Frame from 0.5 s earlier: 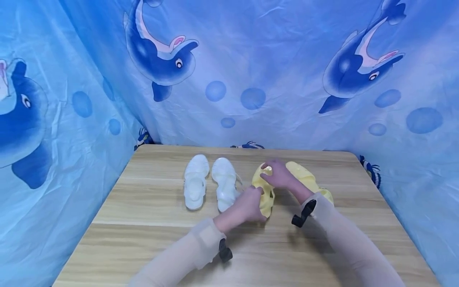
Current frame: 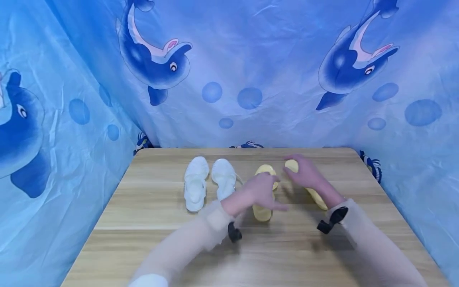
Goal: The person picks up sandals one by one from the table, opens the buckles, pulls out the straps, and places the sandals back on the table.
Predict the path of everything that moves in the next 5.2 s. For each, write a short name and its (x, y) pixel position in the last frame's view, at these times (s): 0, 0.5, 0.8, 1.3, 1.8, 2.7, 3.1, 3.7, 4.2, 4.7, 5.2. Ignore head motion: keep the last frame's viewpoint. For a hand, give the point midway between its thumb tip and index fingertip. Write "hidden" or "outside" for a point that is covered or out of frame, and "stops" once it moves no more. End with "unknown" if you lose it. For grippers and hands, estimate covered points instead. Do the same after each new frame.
yellow sandal: (310, 190) (306, 181) (305, 180) (307, 182) (298, 213) (289, 232) stops
left hand: (280, 195) (294, 166) (293, 174) (286, 174) (285, 189) (294, 246) stops
right hand: (282, 164) (308, 186) (308, 195) (311, 200) (294, 230) (298, 248) (299, 248) (298, 247) stops

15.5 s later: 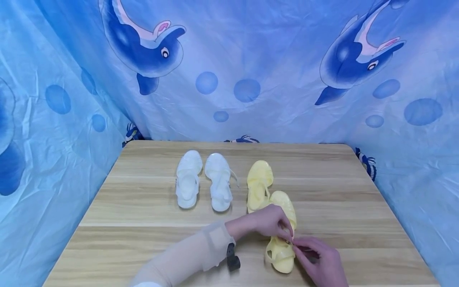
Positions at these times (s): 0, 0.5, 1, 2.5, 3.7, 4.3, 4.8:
left hand: (289, 242) (290, 244) (288, 243) (285, 245) (283, 246) stops

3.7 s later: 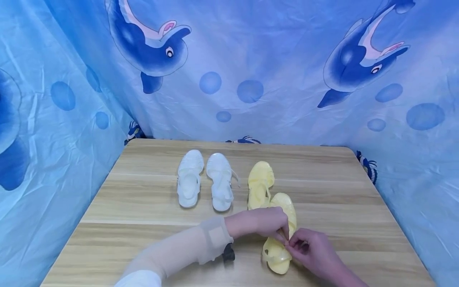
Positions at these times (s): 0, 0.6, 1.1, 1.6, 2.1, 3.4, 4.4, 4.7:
left hand: (284, 247) (282, 244) (281, 246) (290, 226) (277, 243) (279, 244) (277, 244) (275, 242)
right hand: (286, 252) (286, 253) (284, 252) (300, 236) (292, 243) (281, 246) (284, 250) (280, 248)

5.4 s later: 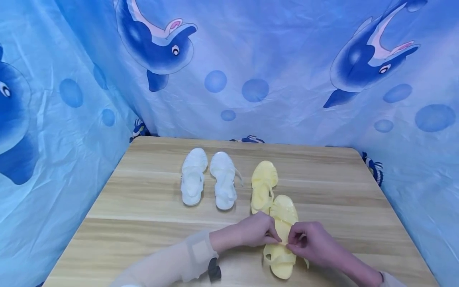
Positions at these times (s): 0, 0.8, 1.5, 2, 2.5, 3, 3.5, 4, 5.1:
left hand: (277, 245) (278, 245) (279, 245) (279, 242) (272, 235) (279, 239) (283, 241) (284, 245) (281, 241)

